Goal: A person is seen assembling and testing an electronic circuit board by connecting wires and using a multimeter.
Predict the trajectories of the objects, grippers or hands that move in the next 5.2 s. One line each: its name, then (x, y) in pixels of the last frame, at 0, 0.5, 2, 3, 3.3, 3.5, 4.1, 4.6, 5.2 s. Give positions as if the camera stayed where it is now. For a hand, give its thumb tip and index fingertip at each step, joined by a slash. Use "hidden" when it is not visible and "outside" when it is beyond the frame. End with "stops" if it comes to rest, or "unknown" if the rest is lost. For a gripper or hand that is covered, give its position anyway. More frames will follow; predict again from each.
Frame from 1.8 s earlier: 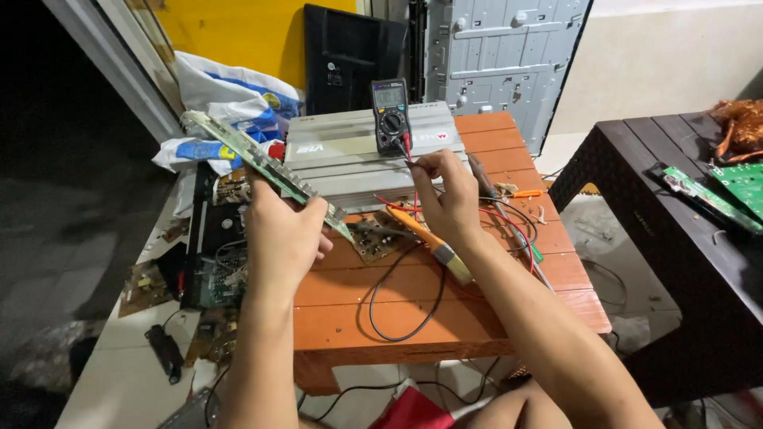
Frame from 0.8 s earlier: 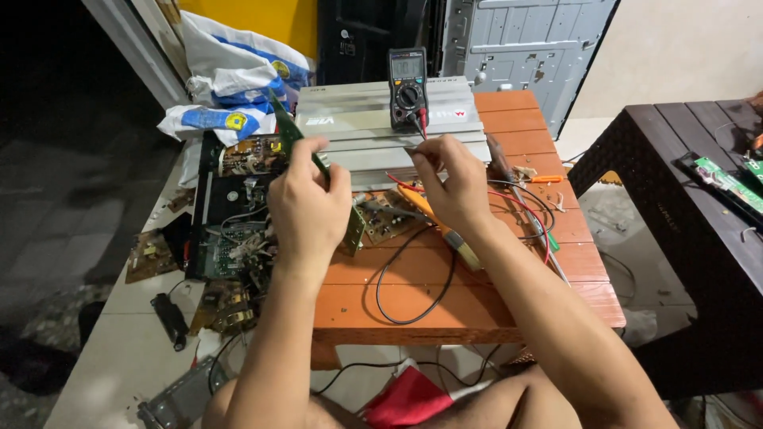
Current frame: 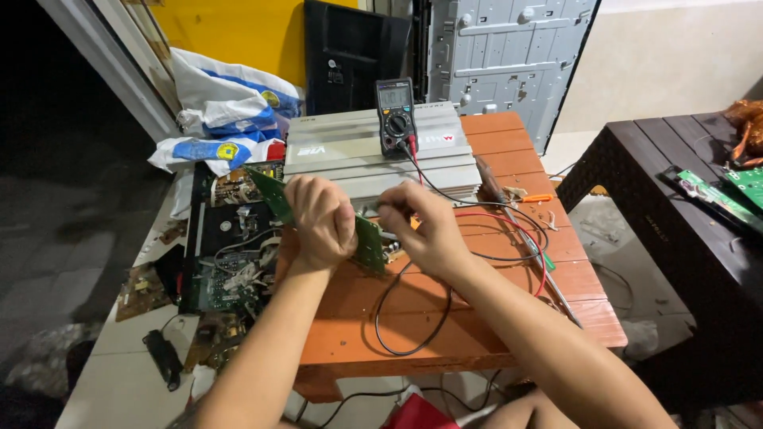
small thin metal tool: (374, 205) (371, 204) (366, 214) (365, 214) (359, 219) (365, 212) stops

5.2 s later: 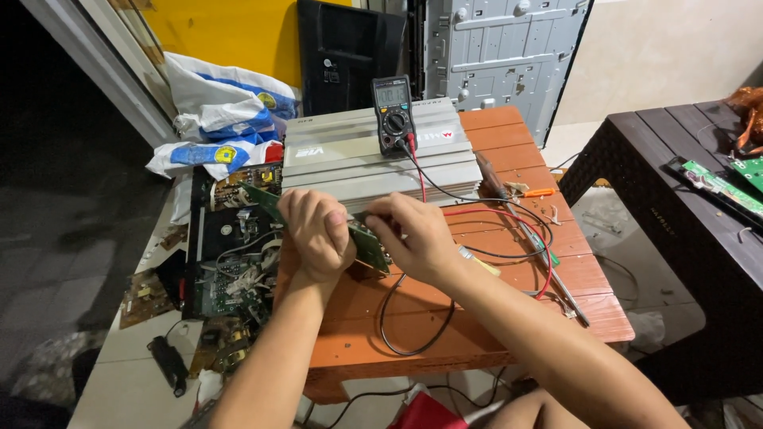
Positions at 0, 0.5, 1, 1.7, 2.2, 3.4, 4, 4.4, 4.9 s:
green circuit board: (317, 228) (318, 227) (318, 227) (343, 214) stops
small thin metal tool: (360, 216) (362, 216) (407, 170) (466, 136) (414, 187) (388, 218) stops
left hand: (338, 214)/(344, 221) (337, 215)/(343, 221) (374, 247)/(347, 204) (381, 207)/(376, 209) (376, 208)/(375, 212) (369, 210)/(378, 209) stops
right hand: (367, 216)/(367, 212) (371, 217)/(369, 213) (415, 176)/(411, 173) (476, 143)/(471, 140) (420, 184)/(411, 184) (398, 222)/(390, 215) (400, 221)/(393, 218) stops

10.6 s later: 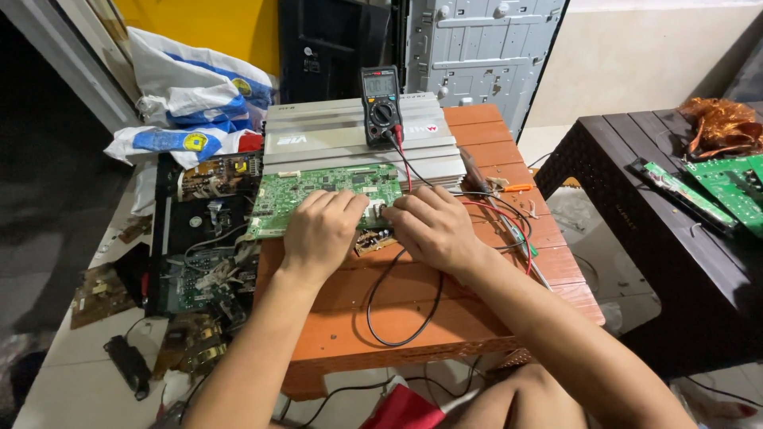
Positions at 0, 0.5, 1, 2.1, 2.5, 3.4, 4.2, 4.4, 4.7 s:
green circuit board: (327, 201) (330, 201) (329, 202) (319, 226) (315, 245) (309, 259) stops
small thin metal tool: (380, 211) (384, 208) (385, 208) (425, 175) (396, 206) (384, 227) stops
left hand: (355, 197)/(361, 202) (355, 198)/(363, 202) (354, 200)/(362, 204) (345, 219)/(347, 228) (364, 241)/(352, 234) (375, 256)/(349, 243) stops
right hand: (395, 214)/(389, 213) (399, 210)/(390, 209) (396, 209)/(387, 206) (434, 174)/(426, 170) (404, 206)/(400, 201) (388, 226)/(390, 224) stops

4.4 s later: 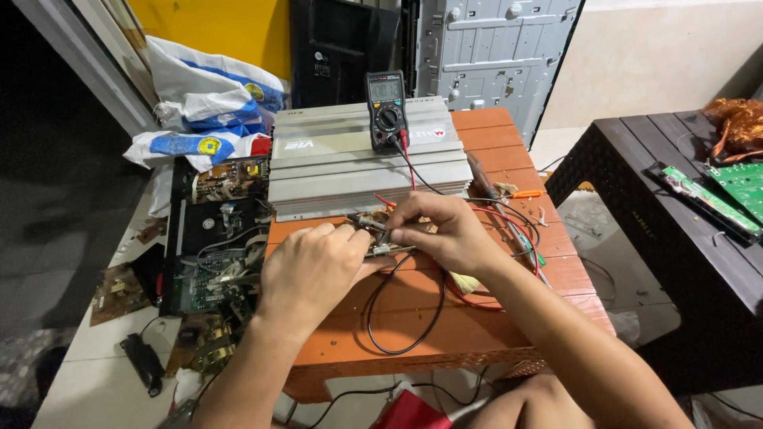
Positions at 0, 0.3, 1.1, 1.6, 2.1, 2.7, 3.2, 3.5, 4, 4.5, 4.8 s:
green circuit board: (312, 263) (313, 264) (313, 265) (313, 265) (269, 264) (281, 245) (276, 248) stops
small thin metal tool: (386, 235) (387, 234) (387, 233) (391, 225) (418, 193) (385, 231) (379, 231) (388, 230) (384, 231) (383, 236) (380, 239)
left hand: (378, 264)/(354, 250) (377, 266)/(356, 248) (377, 261)/(355, 251) (366, 256)/(352, 250) (309, 262)/(279, 249) (334, 227)/(331, 244) (323, 225)/(323, 239) stops
right hand: (392, 235)/(394, 229) (392, 236)/(394, 230) (390, 234)/(393, 227) (395, 228)/(396, 220) (421, 192)/(420, 182) (389, 232)/(386, 227) (384, 235)/(384, 228) (392, 230)/(389, 225) (390, 231)/(386, 228) (389, 235)/(388, 230) (386, 239)/(386, 236)

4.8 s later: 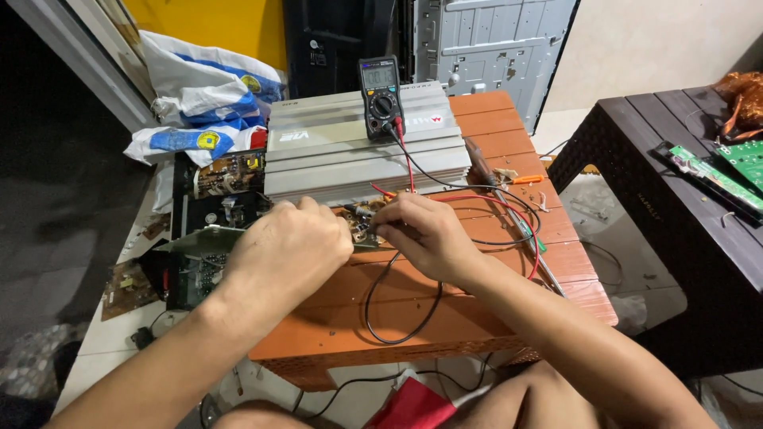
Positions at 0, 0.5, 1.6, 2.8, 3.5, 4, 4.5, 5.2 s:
green circuit board: (268, 243) (268, 243) (268, 249) (268, 246) (276, 245) (276, 234) (290, 225) (295, 230)
small thin metal tool: (372, 228) (373, 223) (369, 222) (372, 232) (373, 214) (369, 211) hidden hidden
left hand: (316, 219)/(315, 235) (315, 217)/(310, 236) (309, 221)/(310, 234) (311, 219)/(309, 234) (319, 219)/(318, 240) (361, 250)/(337, 248) (365, 241)/(373, 200) (375, 237)/(321, 234)
right hand: (378, 227)/(378, 224) (379, 224)/(378, 220) (383, 221)/(376, 220) (382, 231)/(377, 228) (385, 214)/(375, 210) (384, 225)/(382, 212) (390, 255)/(377, 235) (377, 246)/(367, 234)

